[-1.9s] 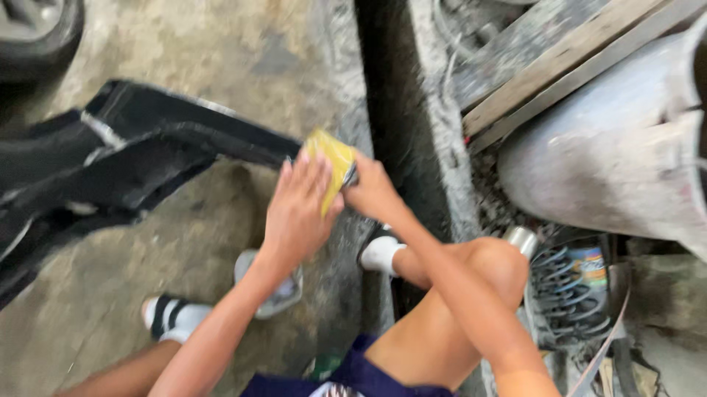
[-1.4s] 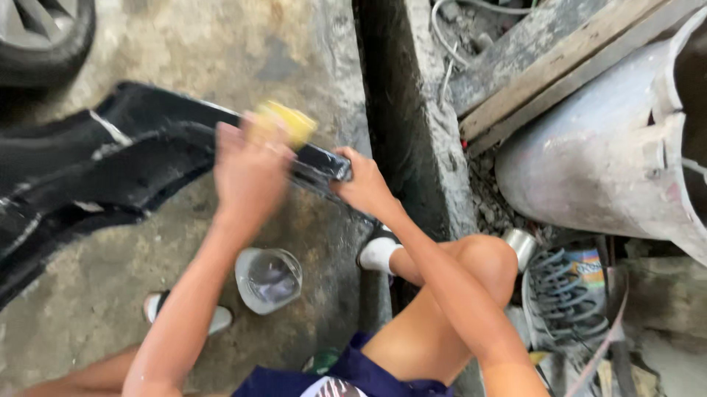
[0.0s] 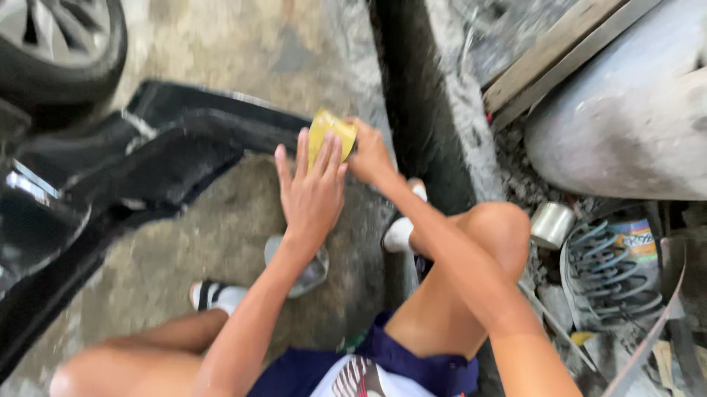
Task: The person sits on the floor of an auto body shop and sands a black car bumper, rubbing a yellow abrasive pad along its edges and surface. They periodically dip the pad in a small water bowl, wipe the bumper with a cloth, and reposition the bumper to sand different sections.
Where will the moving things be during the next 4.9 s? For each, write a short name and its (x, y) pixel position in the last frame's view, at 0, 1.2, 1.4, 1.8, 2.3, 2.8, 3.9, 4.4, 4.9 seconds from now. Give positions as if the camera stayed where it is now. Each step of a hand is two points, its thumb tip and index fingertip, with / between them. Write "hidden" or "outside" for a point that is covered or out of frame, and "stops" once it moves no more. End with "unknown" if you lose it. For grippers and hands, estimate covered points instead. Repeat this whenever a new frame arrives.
black car bumper: (152, 146) (171, 144) (182, 150) (176, 159) (176, 154) (178, 155) (186, 152) (184, 155) (181, 156)
yellow abrasive pad: (331, 137) (357, 133) (370, 146) (352, 149) (360, 141) (364, 151) (349, 145) (317, 137) (331, 145)
left hand: (344, 158)/(334, 131) (372, 163)/(364, 133) (375, 170)/(371, 137) (365, 172)/(362, 141) (374, 172)/(368, 147) (381, 175)/(374, 143) (350, 173)/(345, 150) (326, 154)/(331, 148) (346, 162)/(344, 152)
right hand: (333, 145)/(338, 122) (352, 143)/(355, 127) (362, 152)/(365, 139) (361, 164)/(364, 138) (353, 147)/(361, 138) (364, 143)/(369, 124) (370, 152)/(369, 141) (377, 160)/(373, 143) (375, 164)/(370, 143)

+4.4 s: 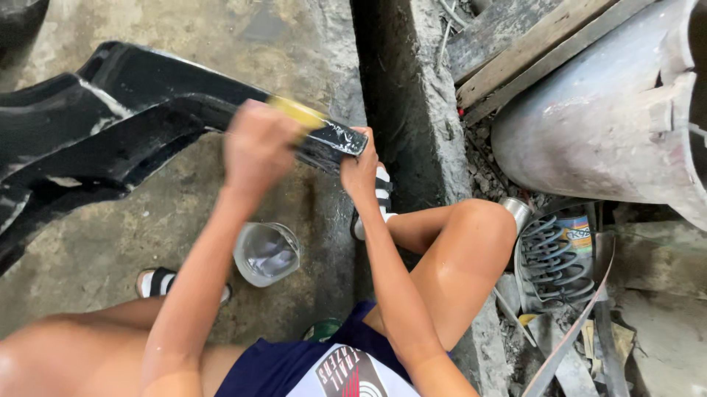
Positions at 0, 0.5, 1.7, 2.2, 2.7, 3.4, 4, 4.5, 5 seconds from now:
black car bumper: (130, 124) (127, 125) (109, 127) (111, 127) (112, 132) (113, 133) (109, 134) (109, 128) (119, 122)
yellow abrasive pad: (296, 117) (309, 127) (333, 146) (282, 116) (334, 146) (346, 151) (345, 154) (337, 125) (322, 116)
left hand: (304, 136)/(311, 130) (324, 147)/(324, 135) (335, 158)/(330, 152) (311, 136)/(308, 140) (341, 150)/(331, 143) (353, 156)/(354, 144) (350, 178)/(347, 140) (337, 167)/(339, 139) (324, 148)/(323, 113)
right hand: (353, 146)/(350, 128) (352, 150)/(348, 128) (325, 145)/(334, 132) (335, 149)/(339, 128) (336, 148)/(339, 136) (331, 146)/(340, 134) (352, 152)/(345, 138) (334, 158)/(340, 130) (332, 165)/(332, 141)

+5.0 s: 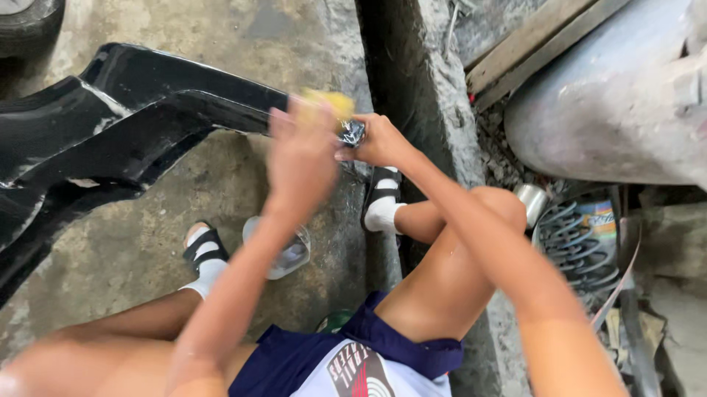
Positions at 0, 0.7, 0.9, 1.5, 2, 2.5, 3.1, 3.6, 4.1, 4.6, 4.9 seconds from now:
yellow abrasive pad: (325, 108) (320, 127) (320, 126) (299, 117) (308, 194) (288, 224) (270, 250) (328, 102) (318, 99) (341, 99) (354, 98)
left hand: (329, 140)/(326, 104) (325, 159)/(319, 126) (322, 157)/(322, 132) (302, 141)/(302, 133) (304, 212)/(304, 201) (284, 253)/(290, 246) (272, 247)/(280, 236) (307, 93)/(313, 76) (315, 91)/(303, 78) (296, 74)/(279, 90) (305, 79)/(296, 92)
right hand: (338, 157)/(338, 133) (337, 160)/(336, 134) (339, 159)/(342, 139) (341, 161)/(344, 141) (340, 148)/(340, 124) (356, 106)/(342, 119) (356, 115)/(340, 123) (345, 114)/(346, 132) (345, 143)/(329, 118) (348, 129)/(343, 108) (340, 146)/(346, 110)

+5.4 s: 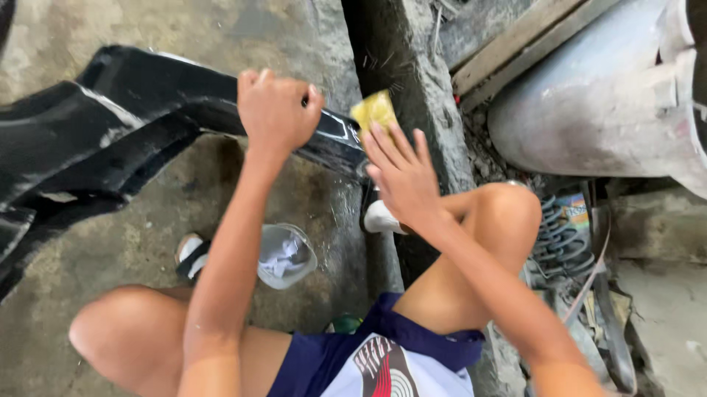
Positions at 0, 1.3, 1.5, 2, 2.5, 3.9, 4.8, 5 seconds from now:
yellow abrasive pad: (374, 115) (358, 114) (361, 115) (381, 123) (348, 103) (374, 118) (364, 109) (383, 114)
left hand: (317, 88)/(304, 97) (309, 91)/(294, 102) (308, 97)/(293, 109) (312, 95)/(299, 103) (314, 92)/(301, 100) (314, 87)/(304, 100) (322, 87)/(311, 99) (319, 84)/(310, 97)
right hand: (362, 154)/(359, 119) (358, 159)/(351, 126) (358, 155)/(358, 122) (355, 152)/(361, 115) (345, 155)/(350, 125) (352, 159)/(355, 126) (378, 144)/(377, 118) (365, 137)/(369, 106)

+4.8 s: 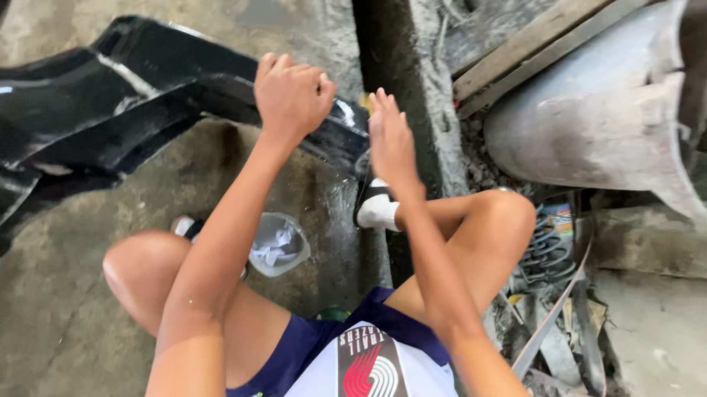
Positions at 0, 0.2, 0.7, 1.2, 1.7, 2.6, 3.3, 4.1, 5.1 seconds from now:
black car bumper: (152, 104) (156, 105) (148, 107) (151, 106) (150, 105) (164, 112) (174, 105) (169, 106) (149, 108)
yellow abrasive pad: (366, 103) (384, 109) (383, 97) (350, 150) (340, 173) (326, 205) (404, 140) (405, 133) (353, 119)
left hand: (327, 77)/(315, 88) (324, 74)/(313, 87) (319, 80)/(308, 92) (319, 76)/(306, 89) (296, 72)/(282, 68) (260, 66)/(244, 58) (260, 63)/(249, 57) (244, 56)/(240, 57) (229, 57)/(227, 60)
right hand: (378, 139)/(378, 113) (365, 130)/(371, 100) (377, 134)/(385, 108) (353, 189)/(359, 159) (259, 258)/(261, 250) (322, 214)/(334, 221) (401, 163)/(395, 127) (391, 115)/(384, 109) (363, 117)/(361, 104)

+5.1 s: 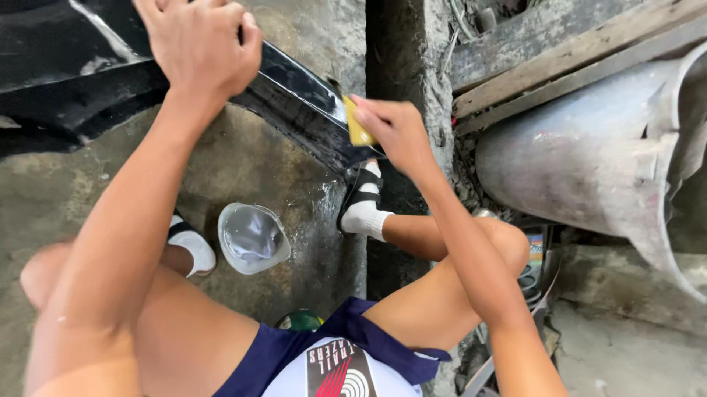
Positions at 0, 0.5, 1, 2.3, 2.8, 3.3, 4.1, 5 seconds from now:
black car bumper: (133, 68) (131, 66) (158, 75) (153, 68) (157, 60) (156, 62) (157, 61) (162, 65)
yellow abrasive pad: (357, 119) (307, 84) (379, 131) (347, 105) (294, 62) (365, 112) (378, 126) (381, 128)
left hand: (234, 29)/(231, 32) (233, 22)/(230, 25) outside outside outside (79, 0)/outside (82, 0)/outside (92, 9)/outside
right hand: (368, 120)/(366, 105) (322, 87)/(328, 81) (382, 124)/(373, 105) (358, 127)/(337, 87) (312, 71)/(320, 66) (339, 130)/(384, 88) (344, 152)/(405, 105) (326, 163)/(392, 98)

